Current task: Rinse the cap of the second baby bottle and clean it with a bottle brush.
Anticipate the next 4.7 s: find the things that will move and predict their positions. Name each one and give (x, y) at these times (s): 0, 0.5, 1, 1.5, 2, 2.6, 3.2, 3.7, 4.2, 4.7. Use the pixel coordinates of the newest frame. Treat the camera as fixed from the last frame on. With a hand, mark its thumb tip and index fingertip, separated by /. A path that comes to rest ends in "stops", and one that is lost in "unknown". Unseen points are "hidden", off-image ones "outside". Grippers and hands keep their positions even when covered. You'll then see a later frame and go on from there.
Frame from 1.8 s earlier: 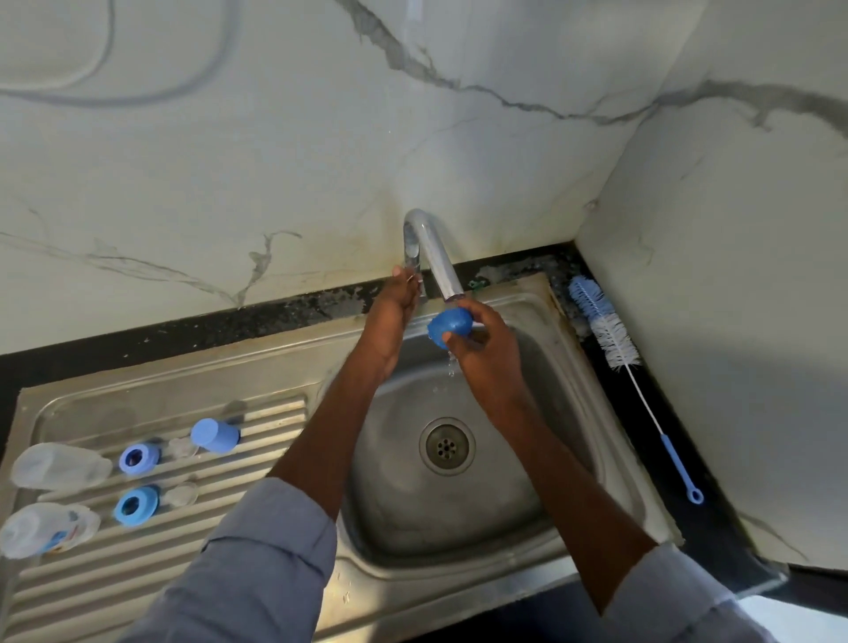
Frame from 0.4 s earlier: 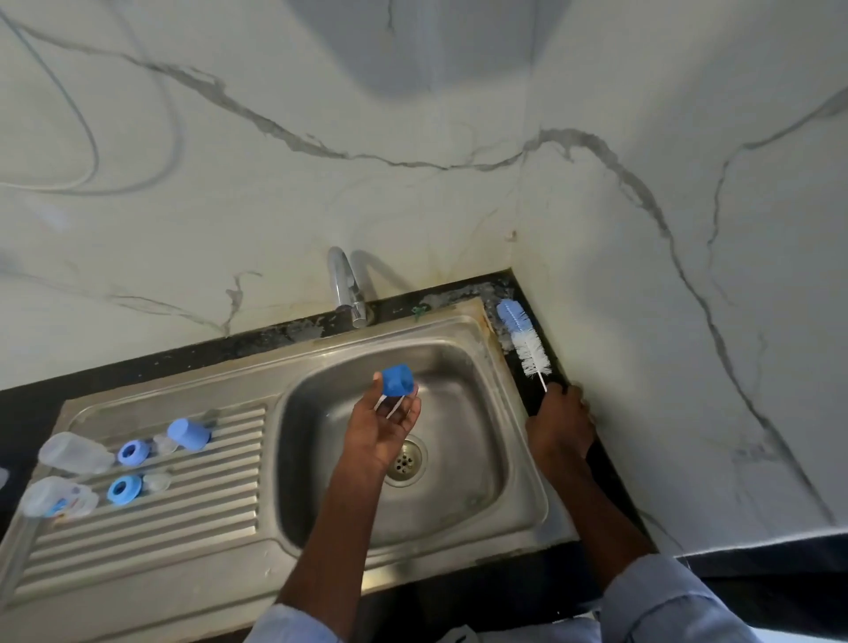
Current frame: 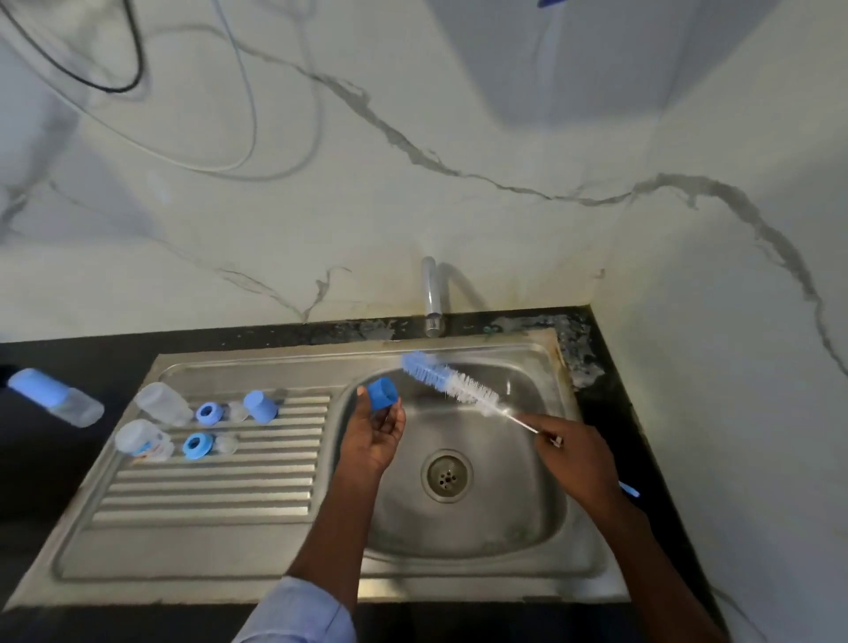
dark blue bottle cap: (382, 394) (358, 388) (356, 380) (356, 380) (358, 384) (330, 393) (364, 385) (368, 375) stops
blue and white bottle brush: (510, 418) (445, 426) (436, 423) (439, 426) (440, 426) (444, 420) (403, 400) stops
left hand: (371, 386)/(386, 395) (351, 387)/(359, 388) (349, 378)/(355, 376) (347, 383)/(351, 378) (351, 384)/(359, 384) (321, 388)/(334, 391) (359, 382)/(371, 377) (357, 365)/(372, 367) (364, 375)/(358, 362) (363, 372)/(360, 358)
right hand: (540, 440)/(517, 411) (476, 438)/(465, 421) (470, 434)/(458, 413) (469, 436)/(460, 415) (472, 436)/(462, 417) (480, 432)/(469, 414) (444, 424)/(424, 401) stops

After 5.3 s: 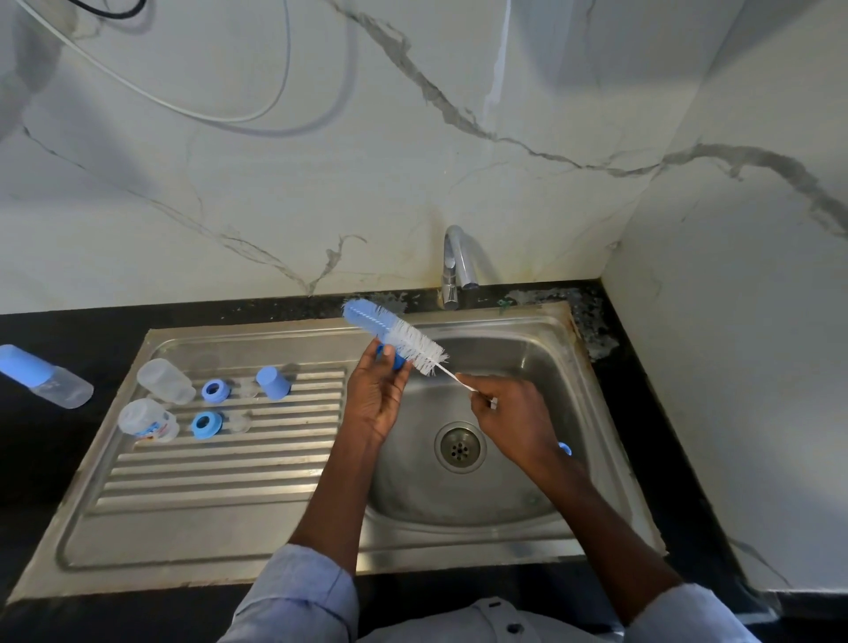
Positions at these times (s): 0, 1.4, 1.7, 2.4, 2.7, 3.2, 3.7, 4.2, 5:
dark blue bottle cap: (392, 357) (418, 344) (409, 355) (445, 363) (438, 353) (432, 354) (430, 358) (461, 381) (531, 376)
blue and white bottle brush: (450, 375) (463, 352) (445, 367) (468, 376) (495, 386) (482, 387) (477, 396) (554, 416) (636, 406)
left hand: (395, 352)/(391, 339) (404, 344)/(413, 341) (399, 346)/(415, 341) (434, 365)/(444, 360) (434, 354)/(443, 350) (433, 353)/(445, 341) (428, 344)/(442, 341) (465, 364)/(467, 367) (526, 372)/(518, 368)
right hand: (481, 397)/(463, 370) (486, 378)/(470, 350) (469, 389)/(450, 358) (480, 403)/(471, 378) (515, 408)/(503, 378) (501, 408)/(489, 379) (502, 416)/(483, 398) (576, 442)/(562, 425) (615, 415)/(624, 392)

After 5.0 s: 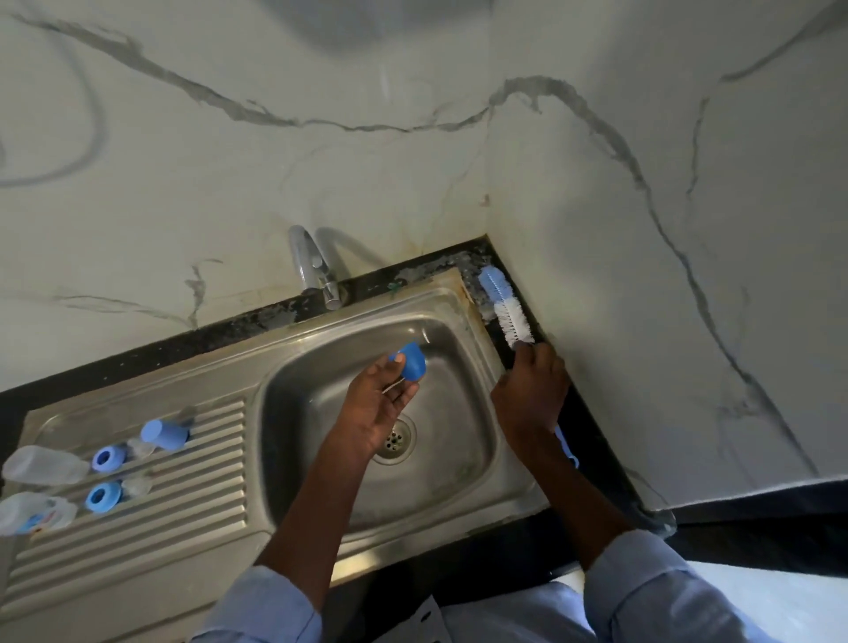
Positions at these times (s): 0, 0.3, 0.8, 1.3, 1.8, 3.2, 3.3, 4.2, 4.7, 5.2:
dark blue bottle cap: (411, 362) (365, 348) (349, 323) (350, 332) (349, 331) (346, 328) (336, 327) (326, 328) (319, 383) (258, 445)
left hand: (400, 361)/(400, 356) (366, 363)/(365, 347) (320, 312)/(320, 308) (316, 310)/(322, 310) (312, 310)/(315, 307) (312, 309)/(316, 307) (312, 311)/(316, 308) (313, 330)/(318, 322) (259, 423)/(269, 414) (145, 556)/(159, 532)
right hand: (501, 378)/(507, 352) (365, 350)/(371, 336) (336, 339)/(346, 310) (338, 341)/(336, 314) (338, 319)/(343, 316) (322, 329)/(335, 321) (323, 340)/(327, 314) (300, 348)/(320, 316) (291, 407)/(311, 379) (222, 479)/(234, 445)

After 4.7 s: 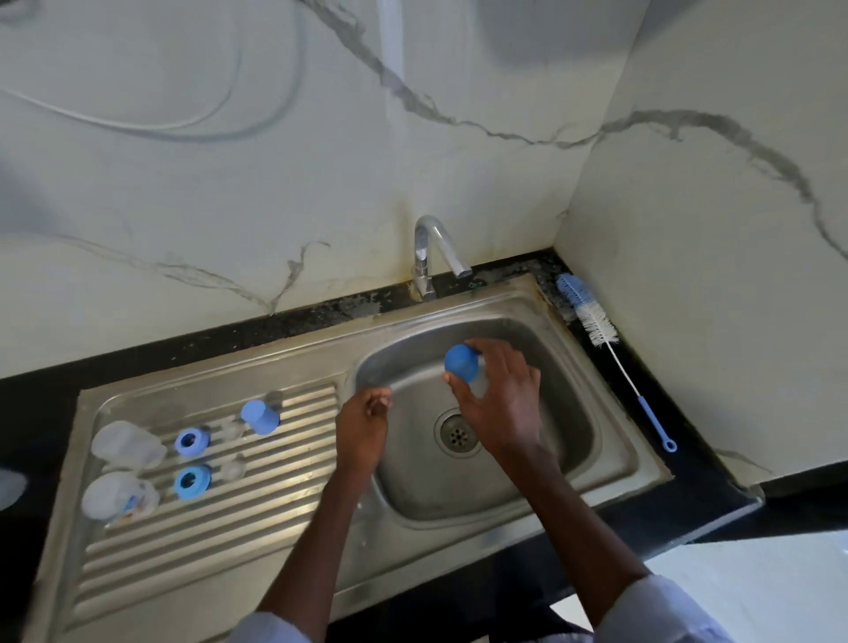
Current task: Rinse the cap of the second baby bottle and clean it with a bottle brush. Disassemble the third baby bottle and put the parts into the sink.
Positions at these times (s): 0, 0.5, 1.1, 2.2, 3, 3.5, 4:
dark blue bottle cap: (461, 362) (391, 423) (270, 464) (269, 453) stops
small clear baby bottle body: (9, 488) (9, 488) (9, 488) (9, 488) outside (149, 416) (353, 381)
light blue bottle cap: hidden outside outside outside outside (154, 400) (425, 390)
light blue screw ring: hidden outside outside outside outside (158, 407) (398, 385)
left hand: (380, 404)/(389, 395) (279, 534)/(293, 509) (151, 581)/(110, 562) outside outside (73, 452)/(113, 416) (366, 386)/(372, 375)
right hand: (450, 380)/(471, 354) (373, 451)/(384, 418) (257, 485)/(273, 454) (87, 476)/(67, 451) outside (164, 405)/(200, 374) (429, 374)/(425, 379)

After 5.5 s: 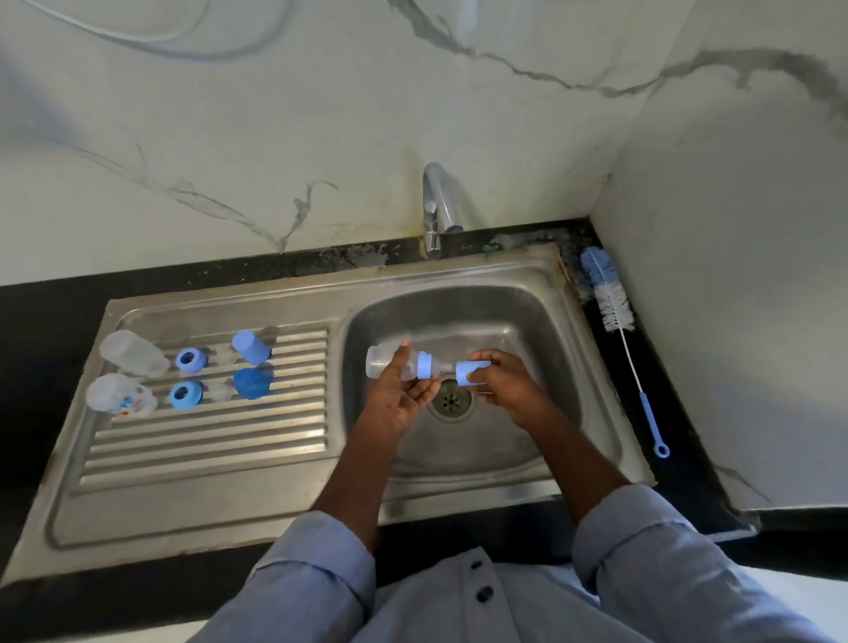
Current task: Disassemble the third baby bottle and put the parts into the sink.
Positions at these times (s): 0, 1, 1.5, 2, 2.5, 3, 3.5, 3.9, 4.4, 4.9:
small clear baby bottle body: (390, 362) (417, 349) (406, 328) (389, 319) (391, 315) (389, 316) (389, 330) (403, 403) (394, 434) (464, 401)
light blue bottle cap: (473, 373) (503, 424) stops
light blue screw ring: (424, 365) (445, 353) (445, 328) (431, 313) (436, 311) (434, 313) (453, 311) (447, 393) (441, 391) (451, 333)
clear bottle nipple: (444, 367) (463, 352) (457, 334) (451, 315) (457, 311) (455, 313) (472, 314) (467, 321) (462, 329) (456, 337)
left hand: (418, 345)/(422, 362) (428, 341)/(432, 351) (427, 307)/(416, 314) (411, 296)/(409, 309) (411, 295)/(407, 306) (409, 296)/(408, 308) (394, 309)/(406, 335) (420, 400)/(399, 395) (410, 415)/(388, 414) (442, 337)/(448, 341)
right hand: (473, 382)/(470, 364) (463, 322)/(459, 353) (439, 302)/(438, 330) (422, 331)/(427, 307) (428, 332)/(430, 303) (430, 321)/(432, 301) (447, 331)/(449, 304) (443, 386)/(446, 382) (441, 383)/(443, 384) (439, 350)/(443, 326)

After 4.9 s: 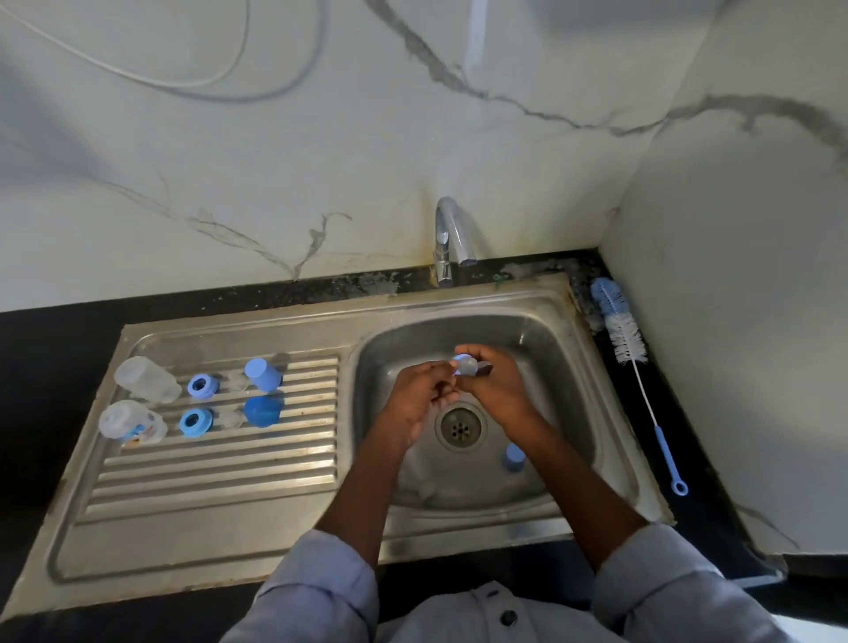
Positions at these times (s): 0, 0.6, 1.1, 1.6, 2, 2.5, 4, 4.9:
light blue screw ring: (464, 365) (467, 354) (477, 348) (461, 340) (466, 344) (462, 344) (445, 359) (417, 449)
clear bottle nipple: (469, 369) (467, 354) (469, 342) (454, 337) (466, 334) (455, 342) (445, 361) (448, 447)
left hand: (455, 369)/(461, 373) (473, 351)/(475, 355) (470, 348)/(471, 334) (457, 338)/(454, 329) (458, 339)/(464, 325) (454, 334)/(455, 327) (436, 350)/(450, 357) (422, 452)/(414, 447)
right hand: (452, 382)/(456, 358) (473, 353)/(471, 339) (470, 342)/(476, 333) (461, 343)/(461, 324) (468, 339)/(471, 326) (470, 334)/(464, 324) (449, 365)/(450, 350) (443, 466)/(447, 447)

